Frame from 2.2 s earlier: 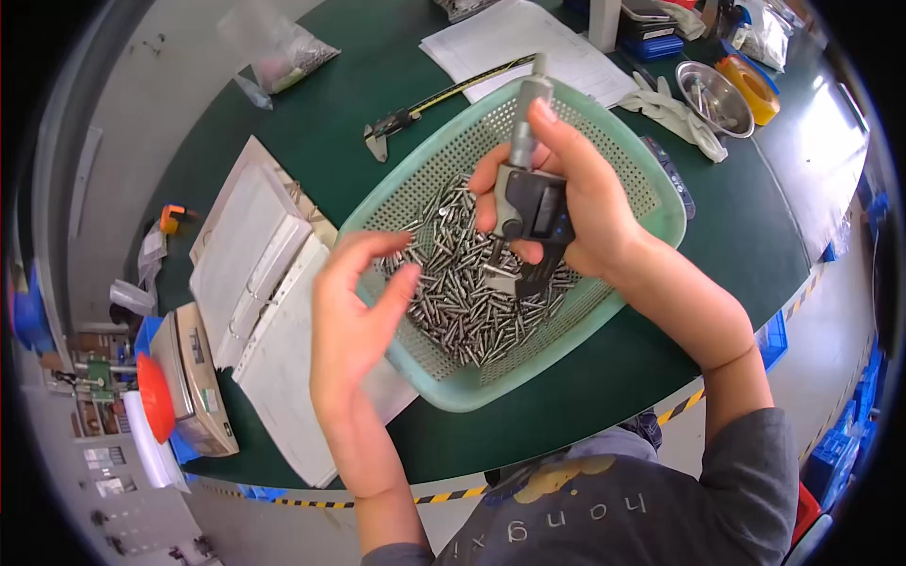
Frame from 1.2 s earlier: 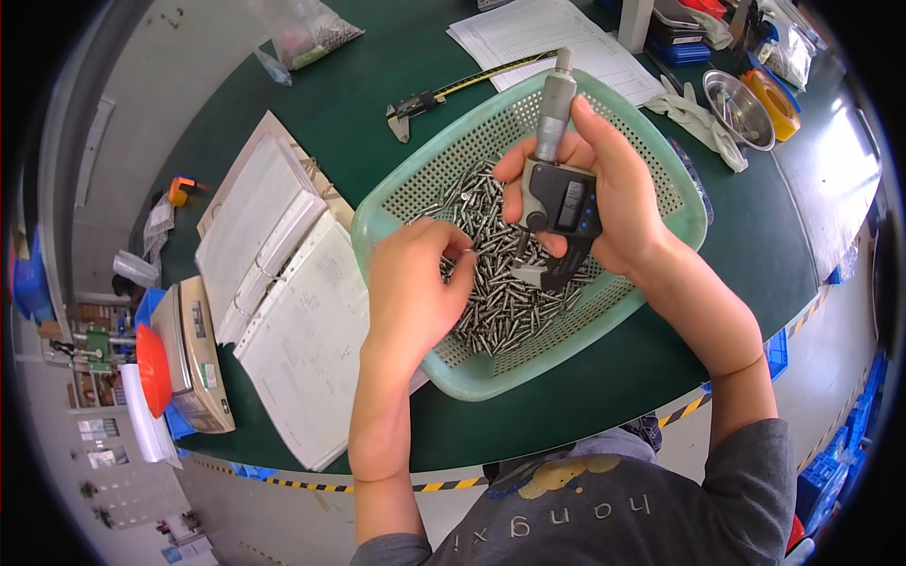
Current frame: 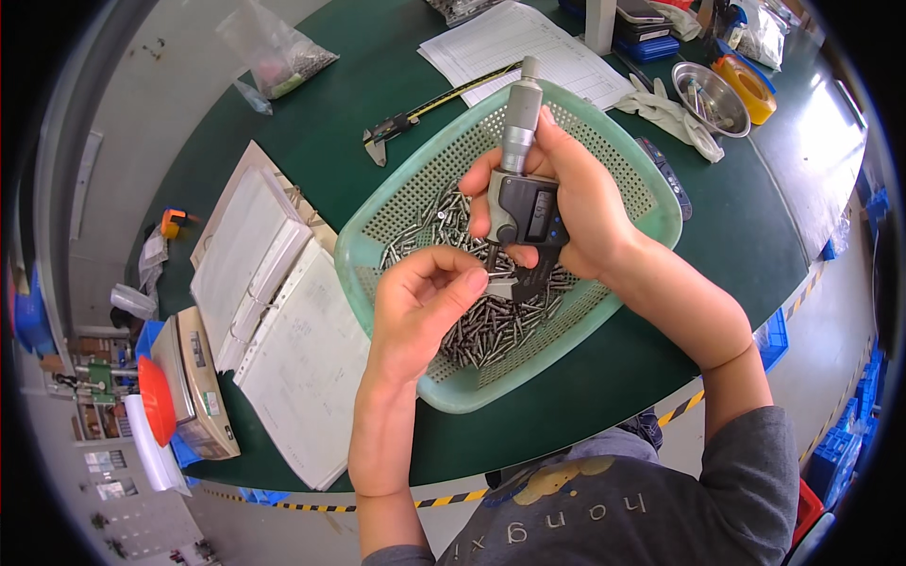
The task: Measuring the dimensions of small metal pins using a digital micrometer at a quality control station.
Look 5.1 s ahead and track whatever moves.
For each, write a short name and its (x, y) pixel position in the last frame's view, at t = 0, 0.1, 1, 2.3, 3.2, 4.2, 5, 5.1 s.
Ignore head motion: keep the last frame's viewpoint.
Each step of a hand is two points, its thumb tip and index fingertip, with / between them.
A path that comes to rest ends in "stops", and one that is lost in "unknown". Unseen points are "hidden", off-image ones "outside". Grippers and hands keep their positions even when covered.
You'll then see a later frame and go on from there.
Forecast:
left hand: (479, 271)/(479, 268) (480, 274)/(480, 264) (416, 273)/(414, 268) (478, 273)/(481, 281) (481, 280)/(480, 263) (424, 290)/(426, 284) (468, 274)/(477, 259) (467, 273)/(478, 263)

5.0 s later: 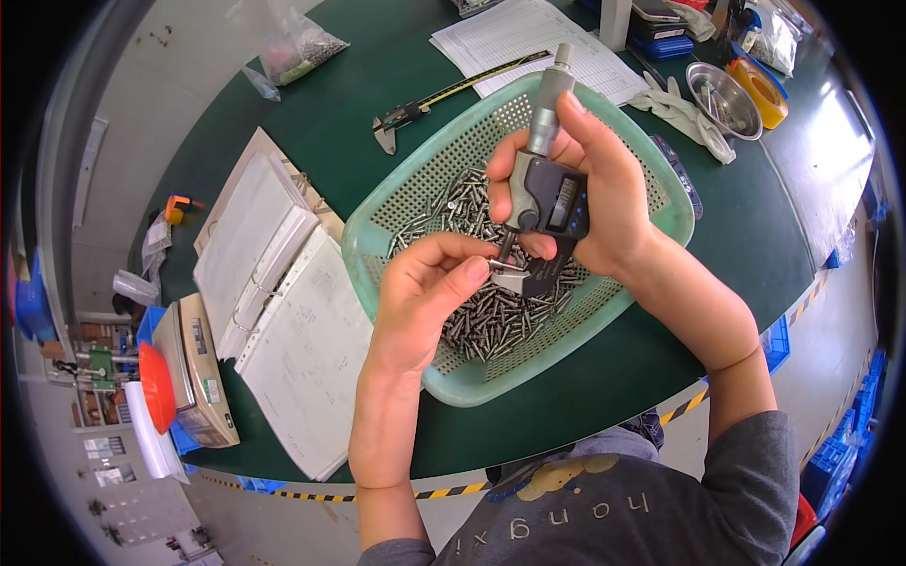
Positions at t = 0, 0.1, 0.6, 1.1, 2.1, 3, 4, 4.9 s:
digital micrometer: (544, 188) (543, 189) (537, 190) (540, 193) (541, 196) (543, 189) (540, 194) (567, 185)
small metal pin: hidden hidden hidden hidden (488, 262) (507, 264) (502, 266) hidden
left hand: (478, 265)/(488, 250) (477, 264)/(488, 254) (480, 266)/(486, 253) (473, 268)/(473, 244) (476, 258)/(481, 252) (476, 253)/(496, 249) (466, 257)/(469, 240) (466, 270)/(463, 266)
right hand: (570, 92)/(499, 171) (566, 90)/(501, 173) (563, 94)/(488, 166) (556, 92)/(493, 178) (562, 103)/(489, 180) (570, 94)/(502, 172) (565, 92)/(496, 175) (592, 90)/(519, 156)

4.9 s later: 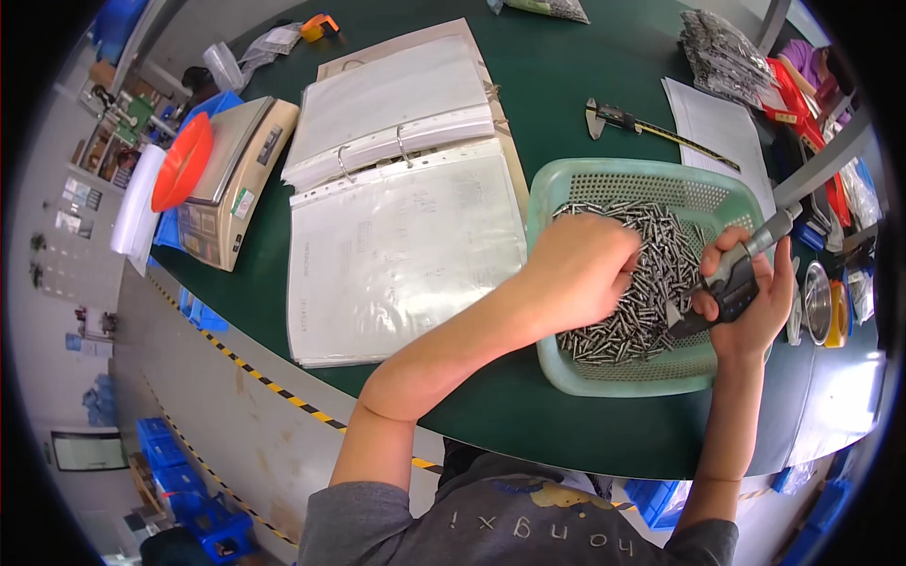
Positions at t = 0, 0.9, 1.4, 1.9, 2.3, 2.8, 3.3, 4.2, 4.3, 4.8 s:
small metal pin: hidden hidden hidden hidden hidden hidden (659, 277) (664, 305) stops
left hand: (606, 273)/(606, 268) (660, 287)/(653, 287) (647, 297)/(655, 281) (607, 245)/(614, 222) (568, 256)/(577, 254) (562, 256)/(569, 255) (654, 282)/(650, 269) (658, 293)/(659, 280) (656, 286)/(653, 278) (659, 292)/(653, 288)
right hand: (788, 237)/(727, 234) (776, 230)/(709, 238) (773, 228)/(708, 236) (770, 223)/(708, 236) (771, 230)/(708, 231) (772, 230)/(706, 232) (776, 233)/(713, 236) (779, 229)/(715, 238) (780, 230)/(715, 237) (765, 226)/(709, 232)

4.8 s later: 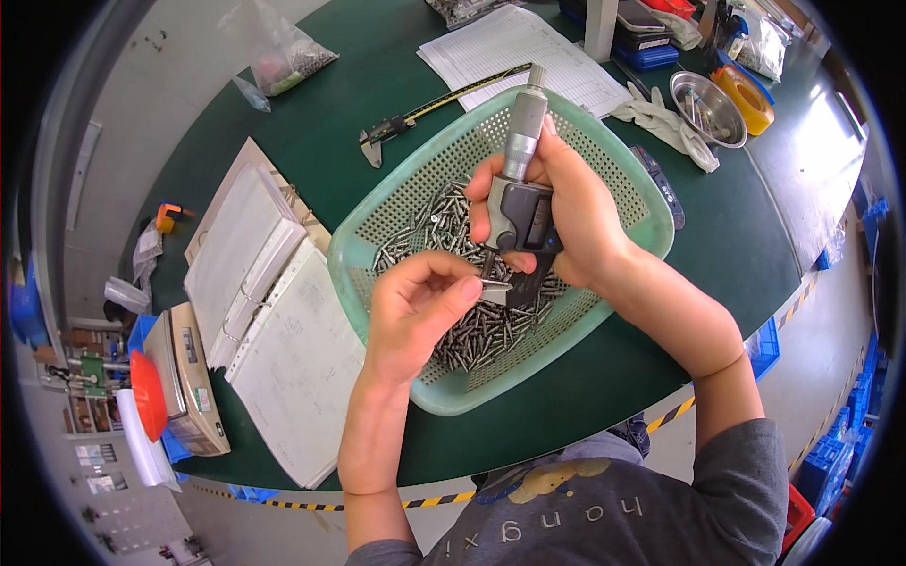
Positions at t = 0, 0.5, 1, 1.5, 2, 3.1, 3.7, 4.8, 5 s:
small metal pin: hidden hidden (417, 300) (454, 282) (497, 290) hidden hidden hidden hidden
small metal pin: hidden hidden hidden hidden hidden hidden hidden (494, 294) (504, 278)
left hand: (475, 281)/(474, 277) (473, 289)/(476, 270) (404, 304)/(403, 294) (438, 296)/(440, 289) (478, 293)/(481, 278) (422, 298)/(427, 293) (481, 283)/(475, 269) (482, 288)/(465, 275) (490, 285)/(478, 269)
right hand: (543, 117)/(477, 188) (545, 108)/(477, 194) (547, 115)/(479, 188) (541, 121)/(478, 200) (534, 119)/(479, 202) (545, 118)/(475, 198) (541, 124)/(469, 202) (520, 125)/(471, 209) (537, 109)/(483, 193)

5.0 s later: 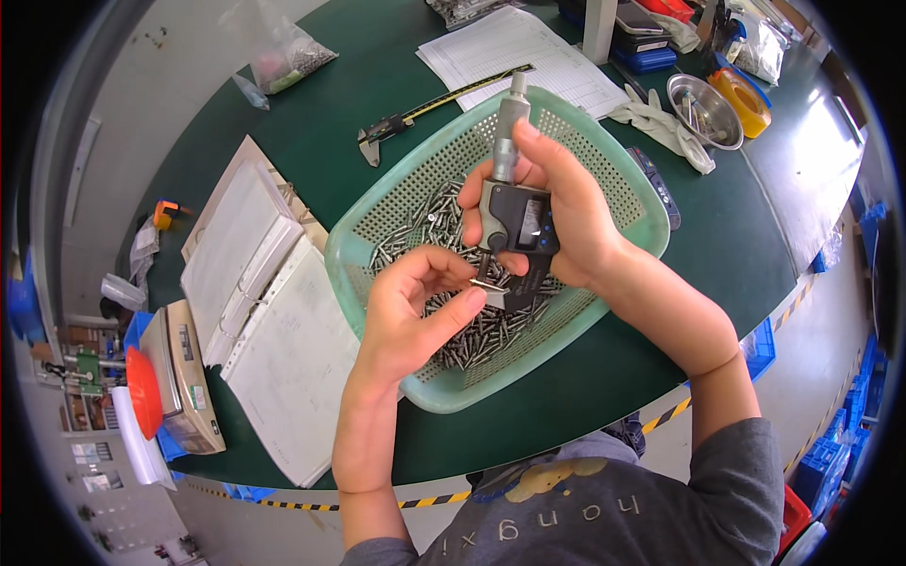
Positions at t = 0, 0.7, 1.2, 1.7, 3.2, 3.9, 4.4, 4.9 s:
digital micrometer: (512, 212) (559, 162) (542, 143) (532, 158) (551, 207) (550, 181) (558, 202) (510, 223)
small metal pin: hidden hidden hidden (443, 246) hidden hidden hidden (460, 289)
left hand: (473, 292)/(461, 276) (513, 242)/(510, 238) (488, 213)/(500, 212) (427, 249)/(432, 242) (477, 260)/(471, 249) (493, 244)/(488, 239) (489, 266)/(490, 259) (465, 295)/(465, 282)
right hand: (519, 119)/(466, 202) (559, 93)/(513, 124) (544, 95)/(485, 98) (542, 102)/(482, 119) (547, 133)/(516, 175) (550, 109)/(518, 151) (546, 128)/(505, 174) (522, 133)/(472, 210)

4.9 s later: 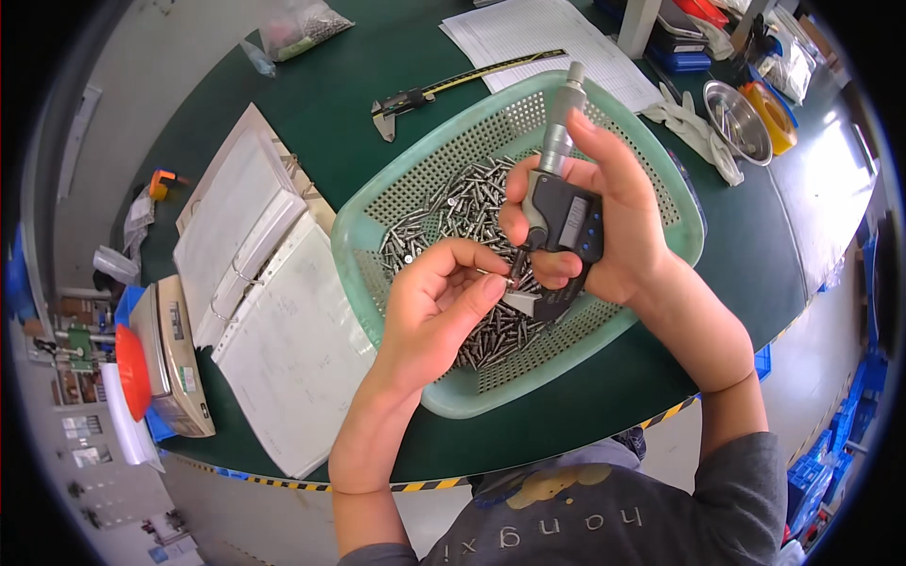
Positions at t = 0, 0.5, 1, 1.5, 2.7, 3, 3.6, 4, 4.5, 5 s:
left hand: (500, 282)/(500, 267) (489, 278)/(487, 262) (488, 279)/(490, 264) (488, 282)/(489, 268) (484, 281)/(489, 268) (489, 281)/(490, 266) (479, 272)/(483, 278) (480, 277)/(488, 267) stops
right hand: (581, 111)/(520, 187) (570, 120)/(504, 186) (573, 117)/(503, 189) (573, 114)/(504, 190) (573, 110)/(502, 189) (567, 107)/(502, 193) (565, 109)/(497, 188) (571, 114)/(500, 184) (565, 104)/(504, 192) (571, 115)/(503, 182)

